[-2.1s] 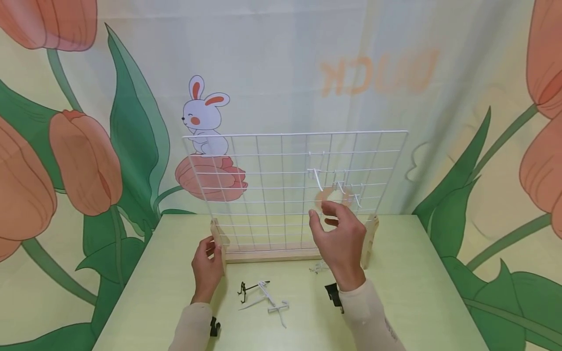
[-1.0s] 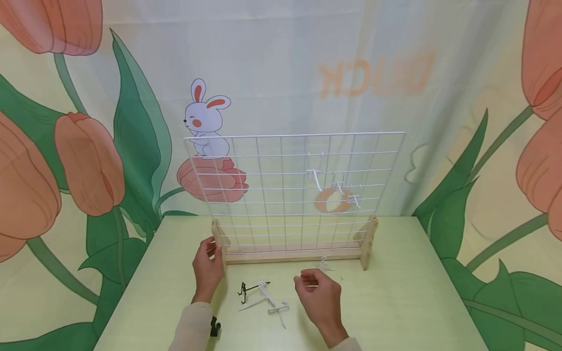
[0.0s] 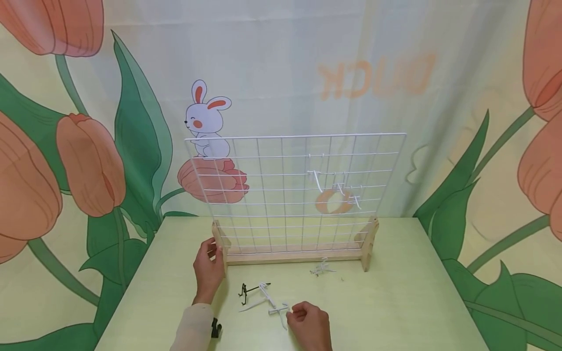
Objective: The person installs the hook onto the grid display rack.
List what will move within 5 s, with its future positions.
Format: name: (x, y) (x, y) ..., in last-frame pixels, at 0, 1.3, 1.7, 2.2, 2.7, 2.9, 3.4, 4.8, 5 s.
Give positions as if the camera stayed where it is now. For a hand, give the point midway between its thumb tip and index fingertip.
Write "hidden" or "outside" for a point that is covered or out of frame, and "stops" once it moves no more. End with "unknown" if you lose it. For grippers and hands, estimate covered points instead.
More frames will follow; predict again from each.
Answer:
white metal hook: (279, 311) (278, 312) (278, 312) (278, 312) (280, 313) (280, 313) (283, 312) (285, 260) (285, 254)
right hand: (288, 302) (283, 310) (284, 311) (285, 311) (288, 309) (288, 308) (290, 300) (291, 257) (291, 249)

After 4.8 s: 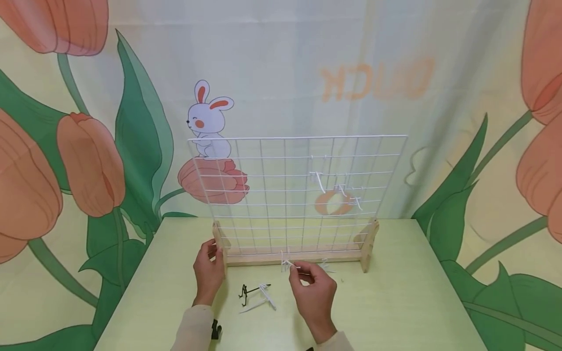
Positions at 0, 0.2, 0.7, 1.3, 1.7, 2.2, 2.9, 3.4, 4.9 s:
white metal hook: (287, 261) (287, 255) (287, 239) (286, 216) (281, 206) (279, 189) (278, 183) (278, 189) (278, 189)
right hand: (292, 258) (292, 250) (291, 237) (290, 217) (285, 206) (281, 190) (279, 184) (276, 190) (280, 235)

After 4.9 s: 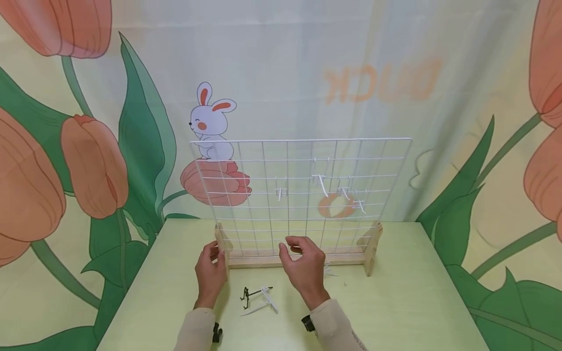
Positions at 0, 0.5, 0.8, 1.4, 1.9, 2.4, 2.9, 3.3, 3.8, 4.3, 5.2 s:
long white metal hook: (266, 302) (266, 302) (266, 302) (266, 302) (267, 303) (266, 302) (266, 305) (268, 308) (272, 310) stops
right hand: (282, 238) (278, 256) (274, 269) (274, 287) (272, 294) (272, 294) (275, 296) (277, 298) (280, 297) (282, 292) (278, 306)

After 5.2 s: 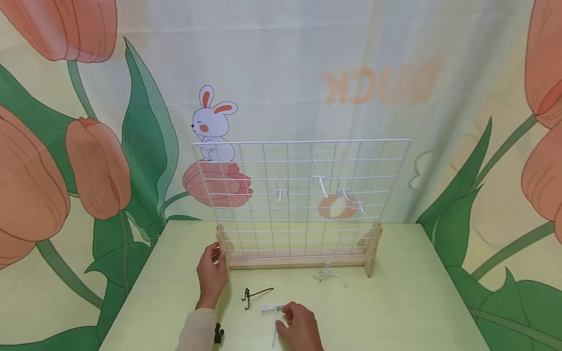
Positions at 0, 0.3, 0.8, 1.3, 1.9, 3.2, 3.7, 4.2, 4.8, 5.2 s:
long white metal hook: (275, 312) (273, 310) (274, 309) (276, 310) (278, 310) (277, 308) (278, 306) (282, 287) (285, 276) (293, 257)
right hand: (279, 306) (274, 311) (273, 313) (280, 311) (288, 303) (285, 301) (287, 296) (286, 281) (291, 268) (295, 252)

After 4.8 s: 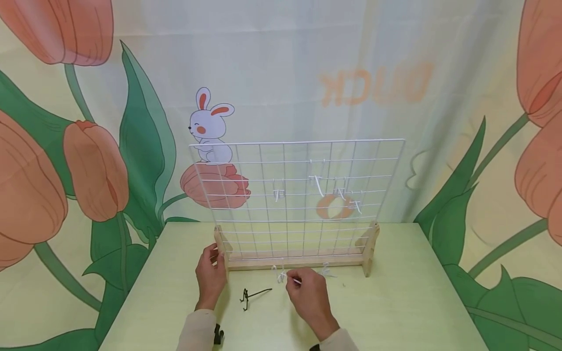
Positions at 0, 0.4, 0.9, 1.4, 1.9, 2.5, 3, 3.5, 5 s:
long white metal hook: (283, 276) (290, 257) (307, 240) (318, 231) (318, 231) (317, 231) (317, 234) stops
right hand: (288, 269) (293, 252) (308, 235) (319, 226) (318, 226) (316, 226) (314, 230) (313, 232) (276, 272)

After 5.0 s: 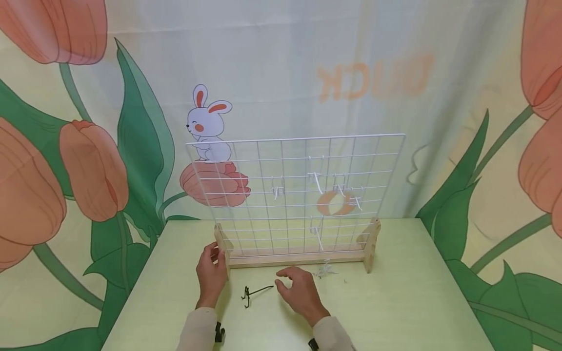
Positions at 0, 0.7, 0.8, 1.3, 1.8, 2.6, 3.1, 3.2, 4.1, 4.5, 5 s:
black metal hook: (252, 293) (251, 294) (251, 293) (251, 294) (250, 295) (252, 293) (255, 286) (255, 285) (265, 265) (271, 255) (277, 247)
right hand: (277, 269) (264, 276) (263, 277) (264, 279) (261, 282) (263, 282) (268, 278) (268, 277) (277, 263) (282, 257) (287, 251)

